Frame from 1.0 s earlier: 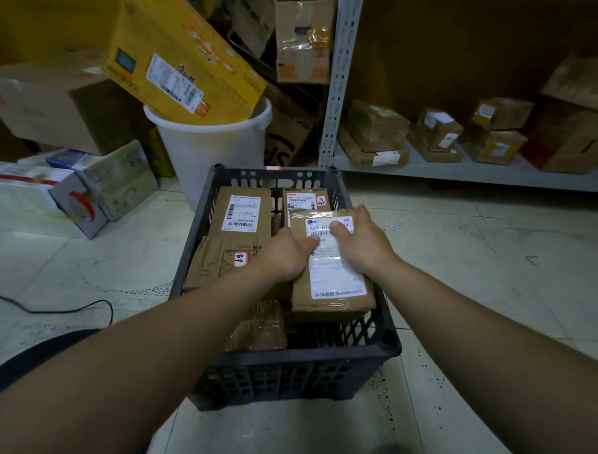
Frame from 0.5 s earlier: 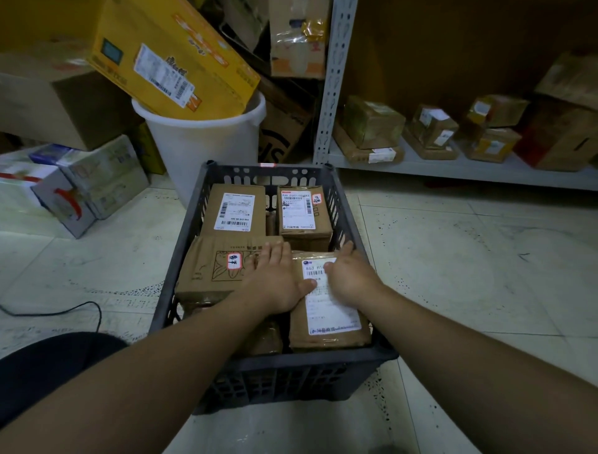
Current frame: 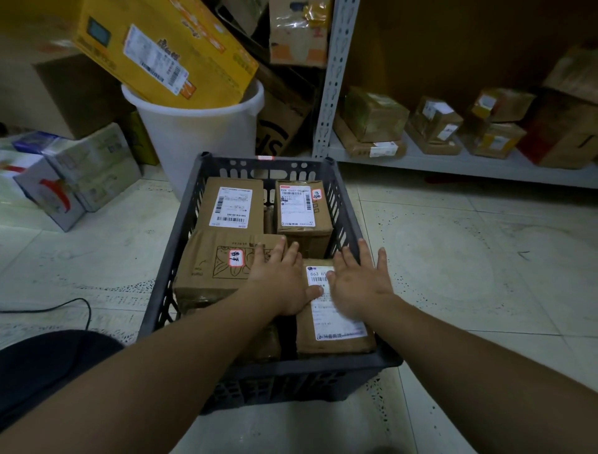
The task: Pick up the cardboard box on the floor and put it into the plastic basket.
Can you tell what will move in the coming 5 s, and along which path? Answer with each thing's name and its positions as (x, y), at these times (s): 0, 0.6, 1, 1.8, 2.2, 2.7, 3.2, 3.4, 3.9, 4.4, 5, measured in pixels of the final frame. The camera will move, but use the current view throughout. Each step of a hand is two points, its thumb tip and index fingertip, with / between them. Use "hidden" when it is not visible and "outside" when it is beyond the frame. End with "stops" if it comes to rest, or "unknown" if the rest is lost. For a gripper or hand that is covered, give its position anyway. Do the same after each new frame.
left hand: (322, 284)/(301, 246) (311, 280)/(294, 238) (272, 274)/(254, 239) (252, 352)/(244, 300) (253, 342)/(237, 311) (255, 355)/(237, 309) (228, 299)/(199, 265) (224, 296)/(196, 264) (212, 273)/(204, 252) (214, 281)/(198, 247) (209, 268)/(192, 236)
right hand: (327, 270)/(336, 246) (318, 270)/(326, 244) (292, 282)/(299, 254) (271, 338)/(289, 295) (258, 341)/(283, 315) (294, 349)/(307, 298) (260, 307)/(279, 269) (243, 287)/(255, 255) (236, 283)/(241, 254) (224, 277)/(230, 249) (221, 277)/(229, 246)

